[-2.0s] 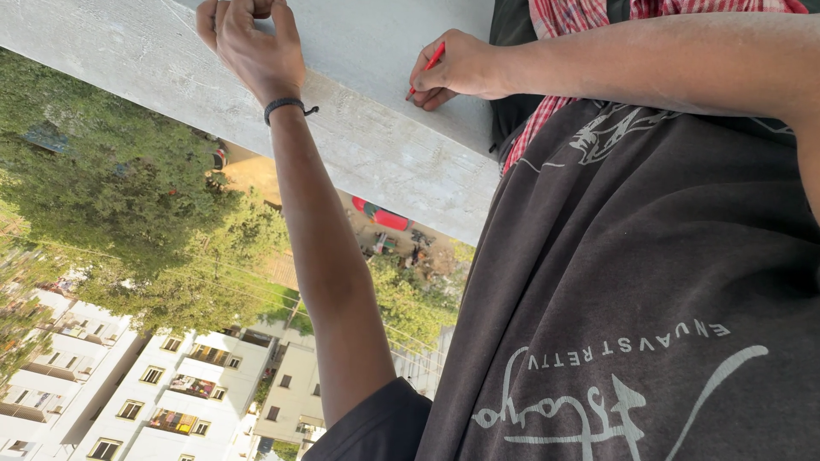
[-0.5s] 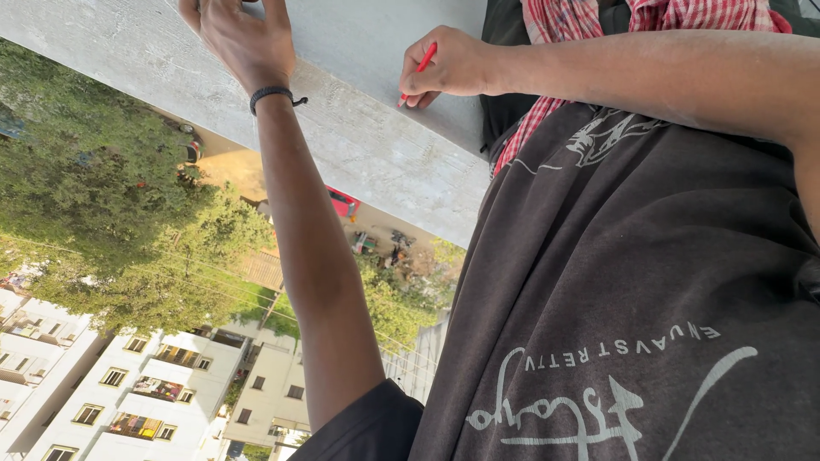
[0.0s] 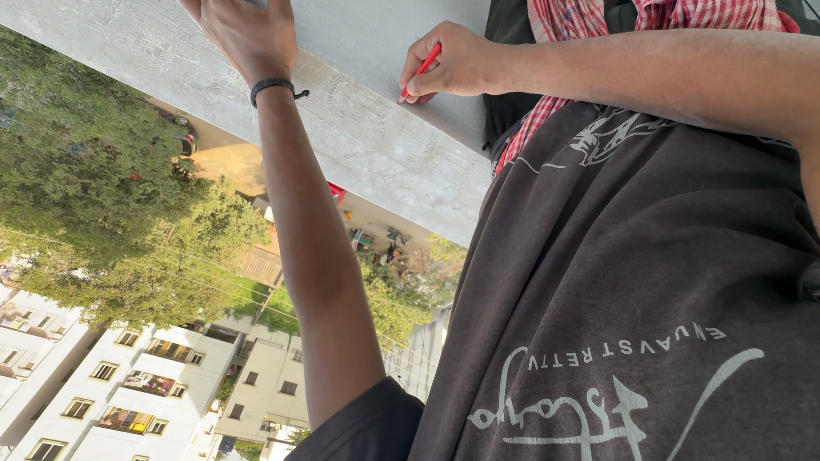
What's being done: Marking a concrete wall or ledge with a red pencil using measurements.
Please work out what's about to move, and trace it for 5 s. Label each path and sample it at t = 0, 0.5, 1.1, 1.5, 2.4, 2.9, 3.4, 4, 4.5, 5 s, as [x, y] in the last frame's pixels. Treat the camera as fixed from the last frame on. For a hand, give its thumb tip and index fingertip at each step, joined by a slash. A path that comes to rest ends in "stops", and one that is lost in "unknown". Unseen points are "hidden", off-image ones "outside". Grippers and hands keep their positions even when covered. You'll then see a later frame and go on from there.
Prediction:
red pencil: [422, 69] [419, 68] [410, 67] [413, 43] [401, 109] [399, 105] [402, 102] [400, 112] [419, 84] [438, 56]
right hand: [406, 92]/[407, 92] [399, 91]/[405, 94] [405, 42]/[403, 64] [395, 14]/[409, 36] [404, 118]/[392, 118] [401, 106]/[394, 110] [404, 99]/[400, 102] [410, 107]/[410, 108] [410, 58]/[418, 65] [431, 62]/[436, 58]

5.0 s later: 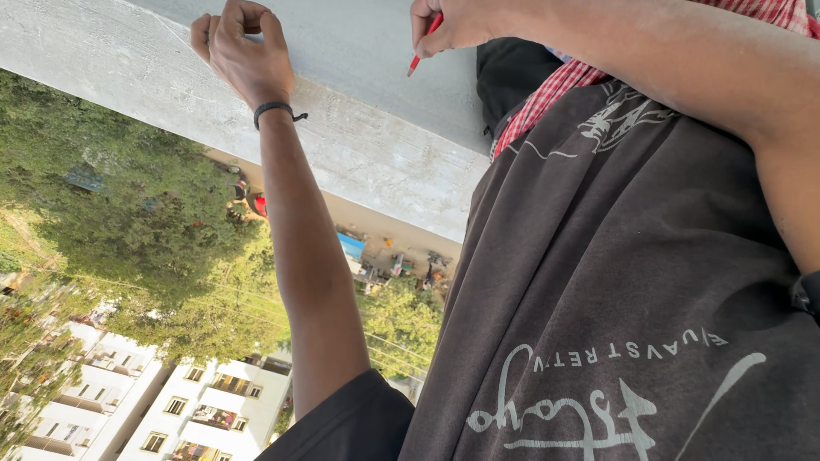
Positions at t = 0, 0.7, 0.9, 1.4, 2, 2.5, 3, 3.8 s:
red pencil: [424, 45] [404, 62] [403, 64] [398, 64] [394, 56] [416, 56] [408, 66] [408, 67]
left hand: [254, 12]/[266, 33] outside/[258, 25] outside/[256, 30] outside/[254, 32] outside/[253, 32] outside/[258, 25] outside/[255, 26] outside/[252, 31]
right hand: [418, 52]/[423, 48] [408, 67]/[411, 57] [407, 69]/[409, 58] [401, 66]/[403, 59] [389, 45]/[399, 49] [417, 57]/[414, 48] [412, 71]/[411, 61] [410, 70]/[410, 61]

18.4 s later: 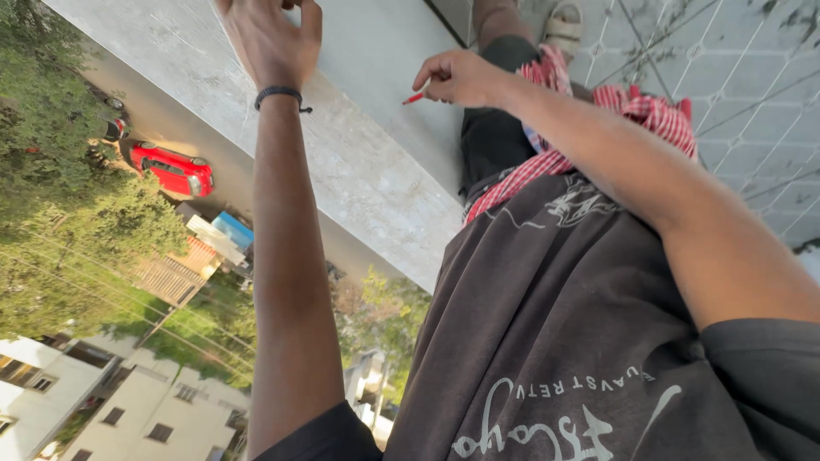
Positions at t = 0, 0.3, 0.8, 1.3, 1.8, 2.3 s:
red pencil: [418, 95] [445, 61] outside outside outside outside
right hand: [429, 90]/[419, 90] [437, 62]/[436, 65] outside outside outside outside

